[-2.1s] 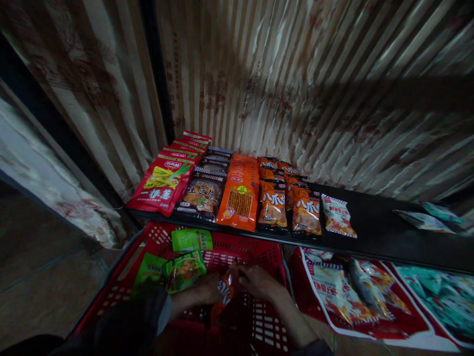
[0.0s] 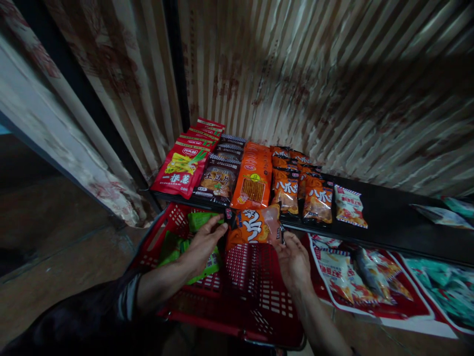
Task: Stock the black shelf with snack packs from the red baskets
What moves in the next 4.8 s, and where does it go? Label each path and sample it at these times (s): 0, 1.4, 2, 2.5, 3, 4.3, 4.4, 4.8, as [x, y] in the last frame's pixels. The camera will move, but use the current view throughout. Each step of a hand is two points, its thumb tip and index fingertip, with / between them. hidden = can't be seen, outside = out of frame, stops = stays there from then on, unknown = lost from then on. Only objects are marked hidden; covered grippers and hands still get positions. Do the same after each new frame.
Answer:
orange and black snack pack: [253, 226] [232, 235] [220, 238] [236, 231] [230, 233] [234, 222] stops
left hand: [231, 224]/[228, 216] [216, 208]/[212, 218] [211, 203]/[210, 211] [217, 206]/[218, 202] [215, 204]/[211, 213] [214, 204]/[208, 206] [213, 204]/[206, 206] [208, 200]/[204, 204]
right hand: [284, 234]/[285, 236] [260, 245]/[262, 245] [243, 256]/[244, 258] [252, 250]/[255, 247] [245, 255]/[250, 258] [250, 246]/[254, 238] [250, 244]/[254, 237] [248, 243]/[251, 232]

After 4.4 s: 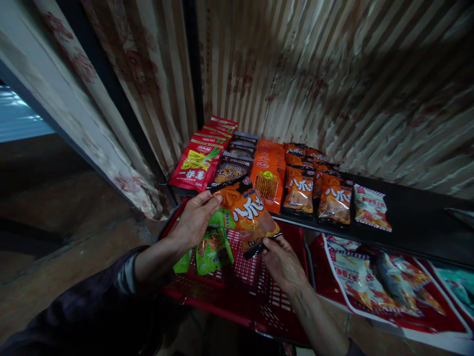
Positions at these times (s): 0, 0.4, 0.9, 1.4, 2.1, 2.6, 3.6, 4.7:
orange and black snack pack: [248, 216] [246, 215] [251, 216] [245, 225] [236, 224] [239, 224] [243, 225] [239, 228]
left hand: [228, 197]/[221, 199] [223, 194]/[219, 198] [223, 200]/[216, 192] [219, 189]/[228, 194] [221, 197]/[222, 193] [221, 199]/[223, 194] [227, 203]/[227, 196] [223, 198]/[217, 201]
right hand: [263, 239]/[267, 232] [261, 238]/[264, 227] [265, 245]/[270, 230] [262, 256]/[253, 244] [265, 252]/[265, 244] [264, 239]/[261, 239] [265, 240]/[267, 232] [264, 241]/[265, 236]

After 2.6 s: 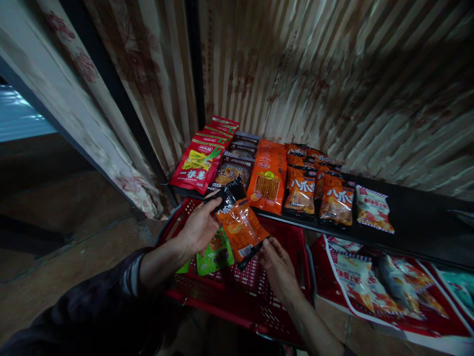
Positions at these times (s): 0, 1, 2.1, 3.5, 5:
left hand: [223, 199]/[224, 194] [229, 203]/[228, 197] [224, 199]/[219, 202] [223, 197]/[221, 195] [225, 201]/[220, 197]

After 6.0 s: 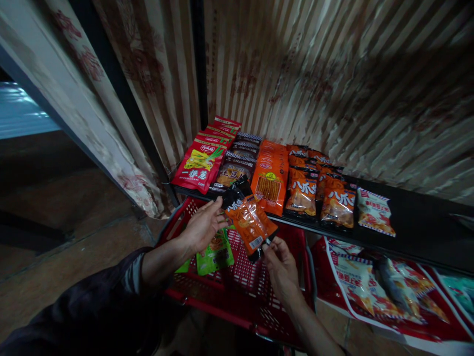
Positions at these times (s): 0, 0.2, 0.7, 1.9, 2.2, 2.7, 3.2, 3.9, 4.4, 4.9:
orange and black snack pack: [248, 221] [247, 220] [245, 224] [266, 234] [270, 231] [265, 218] [269, 213] [311, 202] [325, 200] [310, 200]
left hand: [227, 196]/[225, 203] [228, 197]/[224, 205] [233, 205]/[229, 211] [241, 228]/[244, 221] [252, 244]/[254, 238] [256, 236]/[253, 234] [258, 236]/[253, 230] [303, 229]/[297, 219] [306, 223]/[307, 212] [298, 218]/[297, 213]
right hand: [265, 244]/[266, 239] [263, 244]/[283, 226] [257, 257]/[258, 235] [275, 251]/[271, 232] [280, 243]/[275, 229] [274, 233]/[271, 220] [272, 238]/[269, 220] [317, 224]/[318, 205] [330, 216]/[327, 207] [317, 215]/[314, 205]

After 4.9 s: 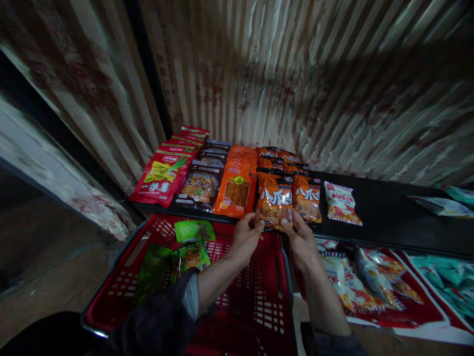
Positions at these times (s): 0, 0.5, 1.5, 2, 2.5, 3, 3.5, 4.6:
orange and black snack pack: [275, 202] [275, 201] [275, 197] [275, 196] stops
left hand: [265, 222]/[264, 217] [264, 221]/[264, 216] [270, 216]/[261, 200] [273, 213]/[266, 203] [276, 210]/[266, 198] [279, 208]/[271, 197] [278, 207]/[270, 195] [275, 206]/[265, 194]
right hand: [281, 217]/[281, 207] [281, 217]/[283, 205] [282, 218]/[283, 215] [277, 216]/[287, 204] [279, 215]/[288, 205] [280, 214]/[293, 203] stops

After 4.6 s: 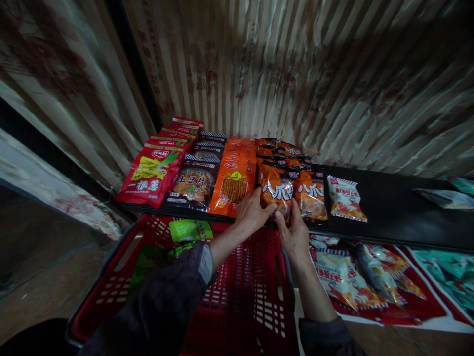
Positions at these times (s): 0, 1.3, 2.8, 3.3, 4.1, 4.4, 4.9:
left hand: [275, 204]/[264, 190] [275, 197]/[265, 174] [280, 184]/[260, 164] [277, 191]/[264, 170] [276, 198]/[262, 181] stops
right hand: [277, 212]/[292, 198] [276, 211]/[288, 194] [274, 208]/[290, 190] [277, 211]/[287, 193] [278, 214]/[288, 194] [276, 217]/[289, 191] [275, 215]/[287, 190]

